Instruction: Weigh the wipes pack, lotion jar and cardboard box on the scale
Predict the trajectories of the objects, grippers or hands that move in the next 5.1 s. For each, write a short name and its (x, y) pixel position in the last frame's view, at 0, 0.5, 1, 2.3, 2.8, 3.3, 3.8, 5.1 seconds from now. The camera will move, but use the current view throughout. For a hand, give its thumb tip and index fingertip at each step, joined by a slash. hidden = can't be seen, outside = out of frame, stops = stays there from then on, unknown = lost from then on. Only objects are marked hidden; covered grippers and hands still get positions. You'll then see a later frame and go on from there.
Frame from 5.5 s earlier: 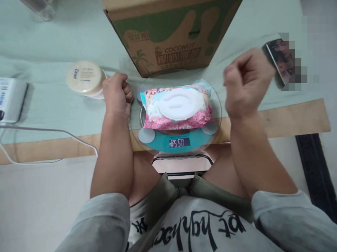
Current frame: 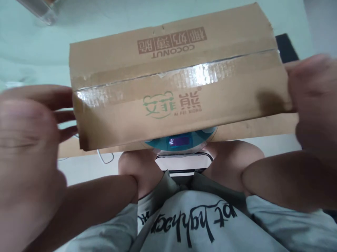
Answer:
pink and blue wipes pack: hidden (244, 116) (244, 116) (181, 138) (182, 135) (182, 135) (182, 135) (179, 146)
coconut-print cardboard box: hidden (171, 72) (174, 64) (173, 74) stops

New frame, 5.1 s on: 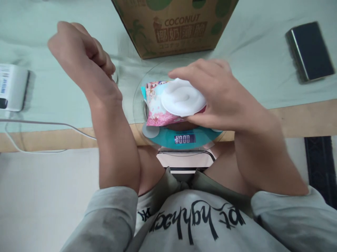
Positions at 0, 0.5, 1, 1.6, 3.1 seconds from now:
pink and blue wipes pack: (179, 102) (268, 52) (280, 64) stops
Dove lotion jar: (105, 69) (105, 69) (105, 69) (193, 97) (190, 96)
right hand: (188, 111)/(165, 78) (260, 58)/(289, 8) (211, 68)/(213, 39) (224, 55)/(227, 39) (272, 36)/(284, 59)

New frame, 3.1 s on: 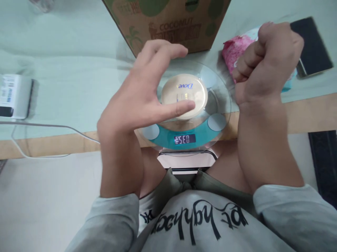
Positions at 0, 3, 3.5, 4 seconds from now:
coconut-print cardboard box: (168, 22) hidden hidden (183, 104)

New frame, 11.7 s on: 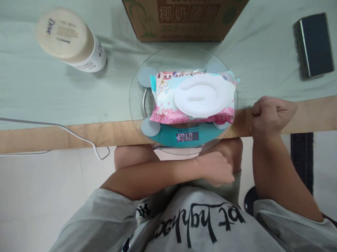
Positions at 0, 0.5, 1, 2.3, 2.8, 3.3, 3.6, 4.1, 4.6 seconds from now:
pink and blue wipes pack: (194, 98) (194, 98) (194, 98) (263, 73) (281, 79) stops
Dove lotion jar: (73, 42) (73, 42) (73, 42) (73, 42) (75, 41) (178, 89) (197, 99) (196, 94) (196, 94)
right hand: (256, 97)/(253, 96) (248, 92)/(246, 95) (244, 89)/(243, 94) (257, 95)/outside (237, 109)/(254, 92) (250, 98)/(241, 95) (252, 97)/(239, 96) unknown

